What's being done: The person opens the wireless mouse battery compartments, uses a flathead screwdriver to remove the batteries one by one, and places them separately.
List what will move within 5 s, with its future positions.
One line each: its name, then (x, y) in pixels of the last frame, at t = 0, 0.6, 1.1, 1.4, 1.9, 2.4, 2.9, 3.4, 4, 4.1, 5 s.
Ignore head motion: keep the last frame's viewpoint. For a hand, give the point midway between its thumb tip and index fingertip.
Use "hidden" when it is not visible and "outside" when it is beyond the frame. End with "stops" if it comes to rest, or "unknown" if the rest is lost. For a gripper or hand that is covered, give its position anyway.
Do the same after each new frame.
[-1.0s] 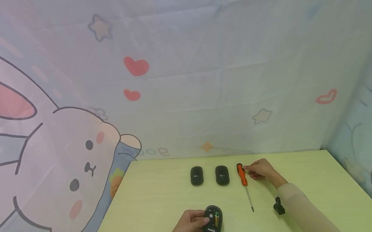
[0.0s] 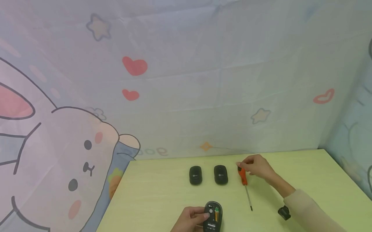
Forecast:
gold and green battery: (217, 215) (216, 210) (216, 207) stops
left hand: (208, 207) (208, 203) (208, 200) (208, 200) (208, 199) (208, 200) stops
right hand: (234, 163) (226, 173) (222, 183) (219, 189) (214, 198) (211, 200) stops

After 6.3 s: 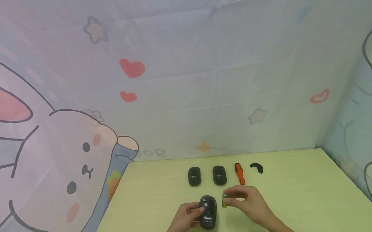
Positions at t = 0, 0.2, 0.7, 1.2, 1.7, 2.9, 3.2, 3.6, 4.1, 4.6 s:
gold and green battery: (224, 200) (228, 198) (236, 193) (248, 187) (257, 182) (265, 182) stops
right hand: (220, 191) (223, 188) (232, 184) (242, 178) (251, 174) (258, 174) stops

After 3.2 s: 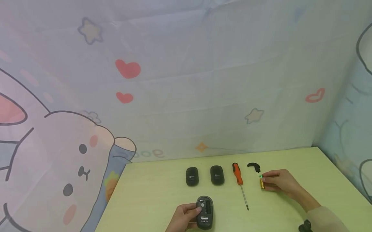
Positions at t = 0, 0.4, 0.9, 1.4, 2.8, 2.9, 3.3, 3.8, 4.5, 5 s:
black wireless mouse: (205, 213) (205, 213) (205, 213) (205, 212) (204, 210) (204, 210) (203, 210) (198, 206) (185, 196) (177, 190)
left hand: (200, 201) (201, 202) (201, 201) (201, 201) (200, 199) (200, 199) (199, 199) (195, 196) (181, 187) (172, 183)
right hand: (255, 175) (255, 175) (255, 175) (256, 174) (210, 204) (208, 205) (206, 206) (201, 202) (187, 192) (181, 187)

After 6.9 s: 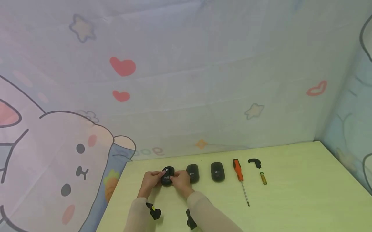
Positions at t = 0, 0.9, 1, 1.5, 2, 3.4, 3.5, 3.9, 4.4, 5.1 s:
left hand: (164, 169) (164, 169) (163, 170) (165, 167) (182, 174) (189, 172) (189, 172) (189, 172) (189, 169) (191, 169)
right hand: (172, 172) (175, 171) (176, 170) (185, 170) (194, 175) (193, 173) (193, 173) (192, 172) (191, 170) (193, 168)

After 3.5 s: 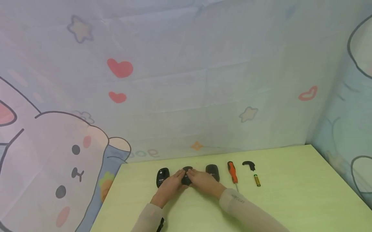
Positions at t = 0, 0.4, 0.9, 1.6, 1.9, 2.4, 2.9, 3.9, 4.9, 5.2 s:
black wireless mouse: (187, 175) (186, 175) (185, 175) (190, 181) (193, 186) (199, 193) (202, 194) (205, 197) (207, 199) (208, 201)
black battery cover: hidden hidden hidden hidden hidden (201, 185) (205, 184) (207, 187) (210, 190) (211, 191)
left hand: (184, 174) (184, 173) (184, 171) (187, 171) (189, 174) (194, 179) (197, 180) (200, 188) (202, 191) (203, 193)
right hand: (188, 175) (187, 174) (186, 172) (188, 169) (190, 173) (196, 178) (201, 179) (204, 182) (205, 187) (206, 189)

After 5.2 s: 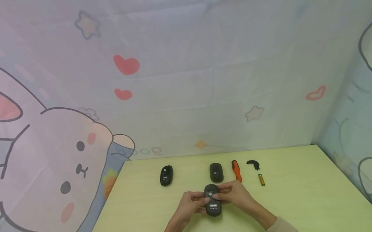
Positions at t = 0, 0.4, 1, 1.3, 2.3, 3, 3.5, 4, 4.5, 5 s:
black battery cover: (215, 189) (214, 189) (215, 188) (215, 188) (224, 175) (246, 161) (263, 155) (273, 153) (277, 154) (277, 157)
right hand: (210, 188) (210, 185) (211, 183) (211, 182) (222, 171) (243, 158) (259, 152) (268, 150) (272, 151) (273, 154)

